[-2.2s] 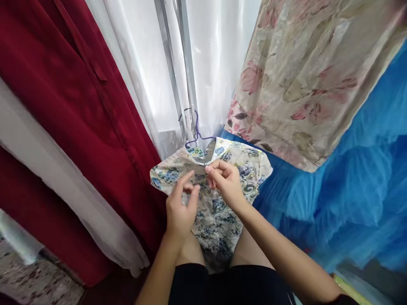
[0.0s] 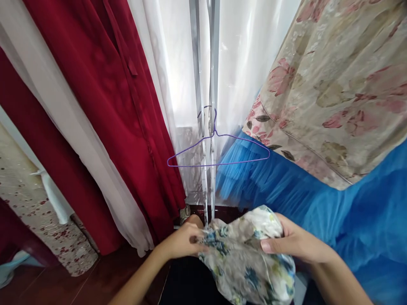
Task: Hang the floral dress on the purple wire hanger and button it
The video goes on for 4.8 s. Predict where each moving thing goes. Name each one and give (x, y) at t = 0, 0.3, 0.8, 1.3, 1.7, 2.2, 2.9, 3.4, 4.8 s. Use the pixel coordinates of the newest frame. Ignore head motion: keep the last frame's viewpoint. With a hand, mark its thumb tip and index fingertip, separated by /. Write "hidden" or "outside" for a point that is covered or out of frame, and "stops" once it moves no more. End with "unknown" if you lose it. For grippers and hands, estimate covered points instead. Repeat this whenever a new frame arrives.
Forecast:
white dress with blue floral print: (245, 254) (219, 214) (200, 186) (201, 192) (208, 198) (210, 196) (209, 198) (211, 202) (218, 191)
purple wire hanger: (217, 149) (217, 149) (217, 149) (217, 149) (222, 148) (219, 150) (219, 150) (218, 150) (213, 139)
left hand: (205, 245)/(198, 243) (174, 196)/(169, 193) (158, 167)/(158, 165) (158, 150)/(166, 149) (197, 151)/(200, 149) (180, 165)/(181, 159) (169, 165)/(166, 164) (194, 154)/(200, 143) (167, 168)/(172, 169)
right hand: (260, 245)/(248, 234) (234, 189)/(231, 185) (224, 168)/(232, 176) (224, 175)/(235, 183) (225, 176)/(234, 185) (231, 176)/(238, 183) (230, 175)/(237, 183) (227, 177)/(234, 186) unknown

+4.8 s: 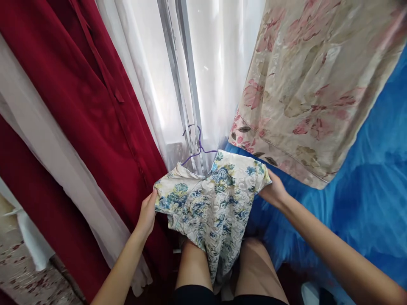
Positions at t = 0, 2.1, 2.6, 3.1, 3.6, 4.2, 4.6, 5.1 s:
white dress with blue floral print: (212, 205) (192, 219) (192, 212) (193, 208) (192, 205) (185, 203) (202, 207) (220, 237)
purple wire hanger: (202, 153) (190, 165) stops
left hand: (158, 188)/(164, 188) (178, 246)/(191, 235) (180, 253)/(172, 246) (207, 243)/(209, 250) (203, 221)/(204, 218) (133, 169)/(136, 174) unknown

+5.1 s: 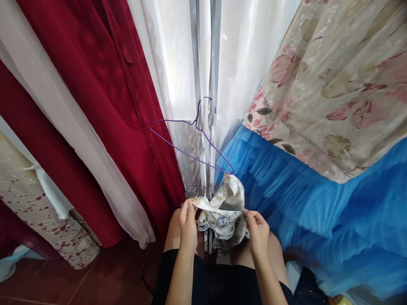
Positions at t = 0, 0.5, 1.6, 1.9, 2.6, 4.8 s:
white dress with blue floral print: (223, 213) (230, 249) (219, 201) (202, 192) (208, 181) (228, 199)
purple wire hanger: (193, 141) (193, 141) (192, 146) (194, 141) (201, 137) hidden
left hand: (192, 202)/(197, 204) (226, 221)/(226, 207) (182, 203)/(180, 207) (161, 166)/(160, 165) (172, 135)/(170, 133) (196, 222)/(192, 212)
right hand: (245, 208)/(251, 219) (228, 231)/(226, 230) (224, 150)/(223, 150) (221, 147)/(221, 150) (231, 145)/(225, 148) unknown

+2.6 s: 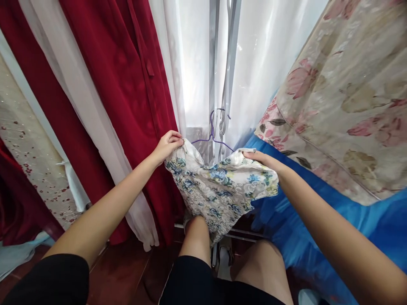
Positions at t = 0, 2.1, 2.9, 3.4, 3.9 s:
white dress with blue floral print: (216, 188) (236, 209) (211, 200) (228, 188) (215, 187)
purple wire hanger: (212, 144) hidden (221, 150) stops
left hand: (184, 141)/(182, 139) (201, 228)/(198, 218) (206, 244)/(203, 240) (217, 224)/(212, 213) (217, 221)/(221, 222)

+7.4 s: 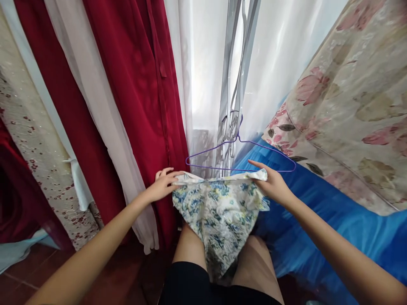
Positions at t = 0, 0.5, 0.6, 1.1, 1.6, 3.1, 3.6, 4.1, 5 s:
white dress with blue floral print: (219, 212) (213, 199) (223, 199) (248, 196) (238, 205) hidden hidden (211, 205) (215, 186)
purple wire hanger: (239, 154) (243, 155) (247, 151) (243, 145) (241, 144) hidden (235, 147) stops
left hand: (183, 187)/(186, 187) (204, 161)/(204, 165) (208, 158)/(206, 161) (205, 154)/(203, 155) (202, 157)/(201, 156) unknown
right hand: (254, 179)/(248, 164) (248, 184)/(241, 182) (266, 181)/(268, 167) (297, 157)/(288, 166) (297, 161)/(280, 165) unknown

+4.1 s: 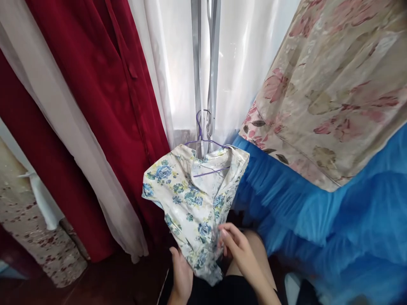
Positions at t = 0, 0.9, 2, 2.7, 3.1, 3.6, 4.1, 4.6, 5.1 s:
white dress with blue floral print: (194, 205) (197, 186) (198, 185) (199, 194) (214, 180) (213, 230) (238, 268) (248, 217) (212, 215)
purple wire hanger: (203, 148) (203, 148) (203, 148) (203, 148) (203, 148) (203, 148) (203, 148) (197, 153) (184, 153)
left hand: (183, 237)/(191, 226) (207, 230)/(202, 219) unknown
right hand: (223, 230)/(218, 232) (209, 227)/(213, 239) (206, 159)/(205, 167) (206, 179)/(211, 186) (202, 197)/(205, 205) (219, 218)/(220, 217) (254, 268)/(246, 276) (256, 176)/(258, 178) (220, 159)/(223, 162)

